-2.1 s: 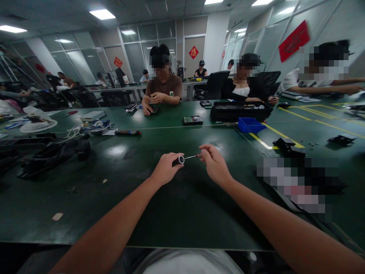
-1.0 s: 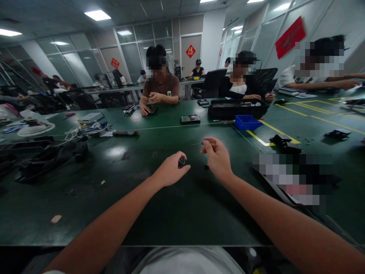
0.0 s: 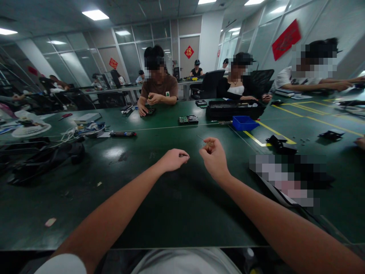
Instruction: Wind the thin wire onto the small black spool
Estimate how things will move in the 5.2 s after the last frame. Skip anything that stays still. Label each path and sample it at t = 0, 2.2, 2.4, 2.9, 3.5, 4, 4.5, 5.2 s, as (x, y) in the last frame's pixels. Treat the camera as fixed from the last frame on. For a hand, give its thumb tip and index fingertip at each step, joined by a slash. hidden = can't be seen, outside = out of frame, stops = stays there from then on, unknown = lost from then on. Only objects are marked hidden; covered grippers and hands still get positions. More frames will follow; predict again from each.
thin red-handled screwdriver: (206, 146) hidden hidden hidden hidden (193, 164) (190, 154) (191, 153)
small black spool with silver rim: hidden hidden hidden hidden (70, 157) (160, 147) (174, 160) (174, 159)
right hand: (200, 150)/(203, 142) (195, 150)/(193, 148) (195, 150)/(193, 148) (195, 150)/(193, 148) (194, 150)/(192, 148) (192, 150)/(192, 157) (195, 147)/(193, 149) (197, 146)/(194, 149)

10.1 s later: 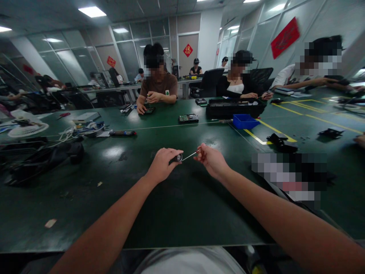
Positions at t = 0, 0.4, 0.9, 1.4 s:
left hand: (179, 162)/(182, 153) (176, 160)/(177, 153) (183, 165)/(184, 161) (178, 161)/(178, 161)

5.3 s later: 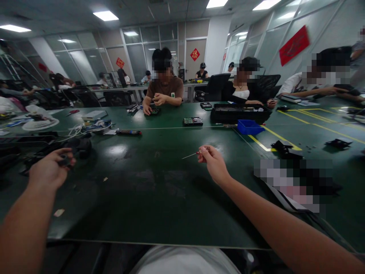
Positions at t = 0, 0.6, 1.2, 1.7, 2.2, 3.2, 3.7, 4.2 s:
small black spool with silver rim: (64, 161) (179, 156) (180, 161) stops
left hand: (67, 160)/(70, 154) (184, 161)/(184, 153) (184, 166)/(186, 155) (185, 167)/(187, 158) (184, 166)/(186, 156) (184, 164)/(184, 153) (184, 165)/(185, 156) (183, 165)/(184, 156)
right hand: (201, 148)/(198, 150) (206, 146)/(203, 150) (203, 147)/(201, 149) (196, 157)/(195, 155) (200, 153)/(194, 154) (205, 146)/(201, 149) (199, 149)/(204, 159) (199, 151)/(196, 155)

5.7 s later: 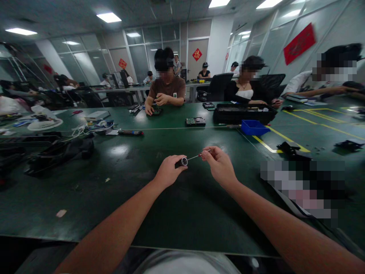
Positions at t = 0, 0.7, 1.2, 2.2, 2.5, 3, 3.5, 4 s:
right hand: (203, 151)/(202, 152) (209, 146)/(206, 150) (207, 147)/(205, 151) (205, 150)/(203, 153) (205, 150)/(203, 152) (205, 149)/(203, 152) (204, 151)/(202, 155) (205, 152)/(203, 151)

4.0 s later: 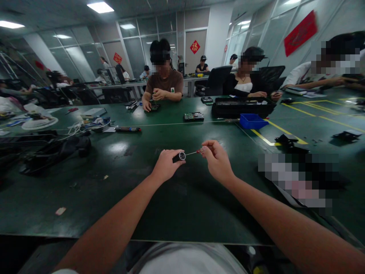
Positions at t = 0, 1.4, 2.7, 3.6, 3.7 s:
small black spool with silver rim: (180, 157) (181, 158) (185, 179) (150, 154) (146, 153)
left hand: (184, 162)/(184, 152) (186, 163)/(186, 153) (190, 188)/(195, 183) (160, 157)/(161, 151) (156, 155)/(157, 150)
right hand: (203, 147)/(201, 146) (202, 148)/(198, 148) (208, 141)/(206, 145) (206, 143)/(203, 147) (205, 143)/(202, 147)

